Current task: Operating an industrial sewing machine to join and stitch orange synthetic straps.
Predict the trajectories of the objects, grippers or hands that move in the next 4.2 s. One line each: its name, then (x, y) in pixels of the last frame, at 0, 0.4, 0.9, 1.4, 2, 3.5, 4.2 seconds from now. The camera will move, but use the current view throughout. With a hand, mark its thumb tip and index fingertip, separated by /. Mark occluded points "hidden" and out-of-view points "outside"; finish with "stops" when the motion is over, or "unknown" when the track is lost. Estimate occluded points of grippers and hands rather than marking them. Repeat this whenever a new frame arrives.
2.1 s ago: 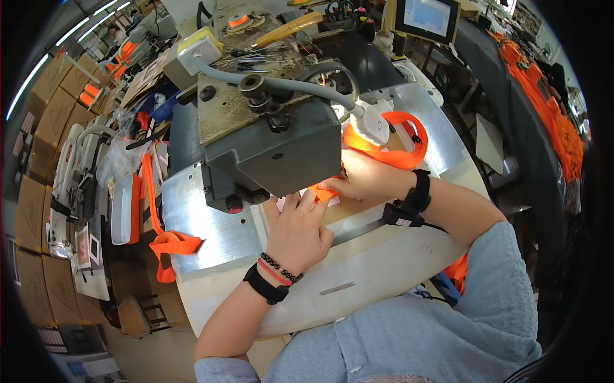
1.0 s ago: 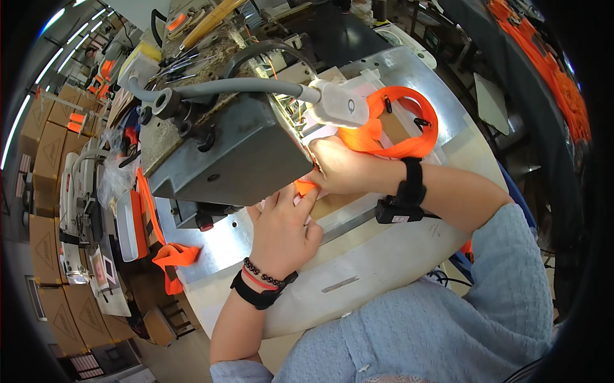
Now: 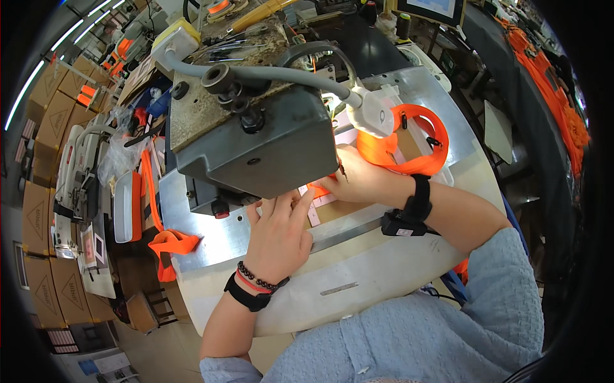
orange strap with black buckles: (398, 161) (398, 163) (404, 159) (396, 158) (396, 160) (400, 148) (404, 133)
left hand: (297, 231)/(309, 196) (300, 229)/(310, 194) (305, 228)/(312, 195) (312, 237)/(313, 198) (316, 235)/(312, 197) (303, 228)/(306, 190) (304, 243)/(310, 209)
right hand: (315, 182)/(326, 176) (326, 178)/(322, 171) (346, 191)/(337, 188) (347, 191)/(334, 187) (345, 192)/(333, 188) (340, 184)/(337, 183) (353, 170)/(329, 164)

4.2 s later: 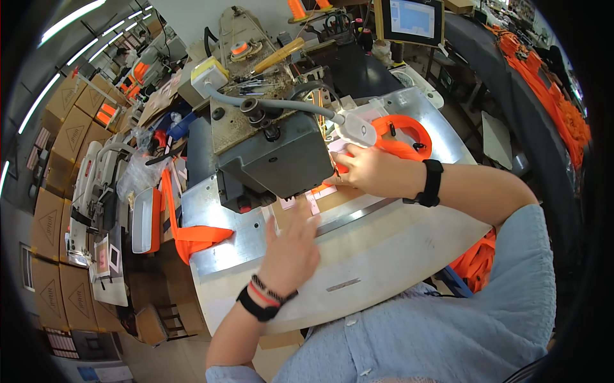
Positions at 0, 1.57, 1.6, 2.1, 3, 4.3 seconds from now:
orange strap with black buckles: (395, 146) (358, 234) (359, 235) (364, 237) hidden hidden
left hand: (312, 247)/(316, 216) (335, 220)/(348, 214) (337, 222)/(348, 215) (340, 224)/(336, 216) (184, 286)/(172, 270) (336, 290)/(344, 277)
right hand: (353, 182)/(332, 177) (335, 198)/(321, 185) (336, 195)/(321, 182) (331, 206)/(338, 213) (501, 195)/(492, 176) (529, 230)/(520, 232)

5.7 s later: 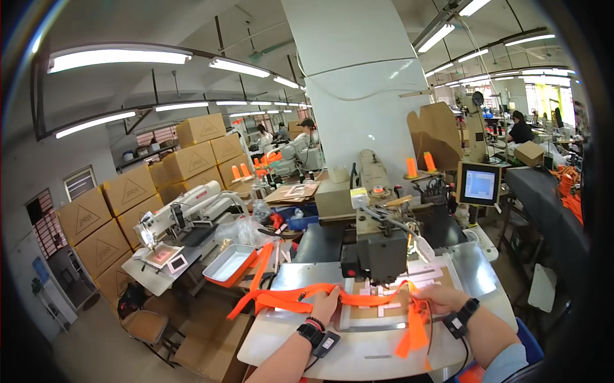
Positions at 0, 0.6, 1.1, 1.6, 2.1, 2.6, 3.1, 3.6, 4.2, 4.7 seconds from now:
orange strap with black buckles: (360, 300) (357, 295) (371, 273) (334, 271) (322, 268) (387, 289) (355, 303) (365, 304) stops
left hand: (338, 290)/(341, 290) (348, 292)/(350, 283) (352, 270)/(353, 265) (372, 274)/(372, 271) (369, 270)/(367, 268) (340, 270)/(337, 283) outside outside (228, 346)/(245, 362) outside
right hand: (414, 294)/(410, 302) (428, 280)/(421, 289) (416, 260)/(410, 267) (409, 263)/(405, 271) (407, 257)/(403, 265) (428, 265)/(422, 273) (426, 277)/(420, 286) stops

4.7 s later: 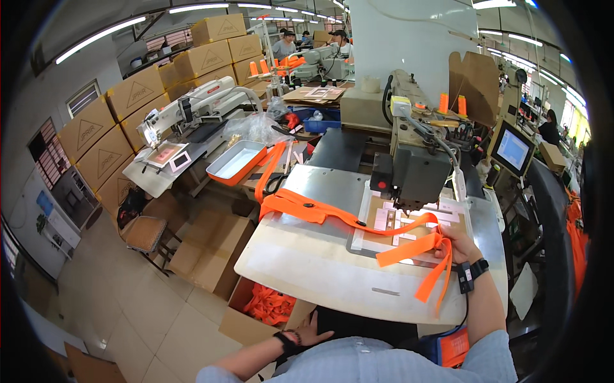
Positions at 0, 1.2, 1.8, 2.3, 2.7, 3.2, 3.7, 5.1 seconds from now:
orange strap with black buckles: (374, 231) (388, 242) (410, 257) (427, 275) (440, 261) (432, 251) (423, 261) (399, 288)
left hand: (332, 333)/(312, 312) (311, 341)/(321, 332) (412, 272)/(415, 252) (424, 275)/(427, 257) (434, 257)/(436, 252) (411, 261)/(415, 261) (391, 271)/(391, 273) (405, 268)/(405, 236)
right hand: (443, 224)/(434, 232) (434, 247)/(425, 253) (442, 277)/(441, 251) (449, 281)/(453, 272) (453, 262)/(453, 252) (455, 238)/(454, 239) (459, 241)/(459, 243) (416, 235)/(423, 239)

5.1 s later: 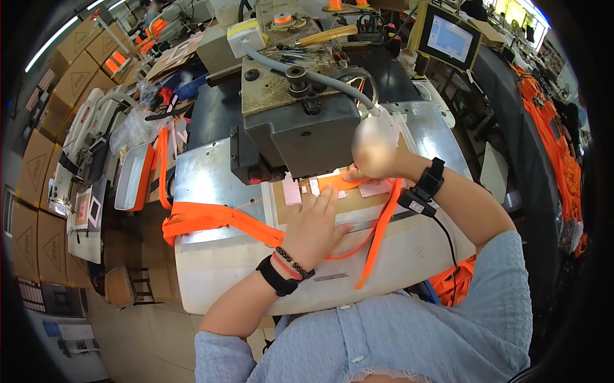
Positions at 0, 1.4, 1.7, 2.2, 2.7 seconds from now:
orange strap with black buckles: (350, 251) (364, 215) (374, 222) (357, 249) (366, 253)
left hand: (347, 227)/(333, 189) (316, 207)/(326, 188) stops
right hand: (347, 180)/(359, 179) (413, 208)/(413, 205) (439, 193)/(437, 186) (393, 242)/(383, 239) (399, 253)/(392, 223)

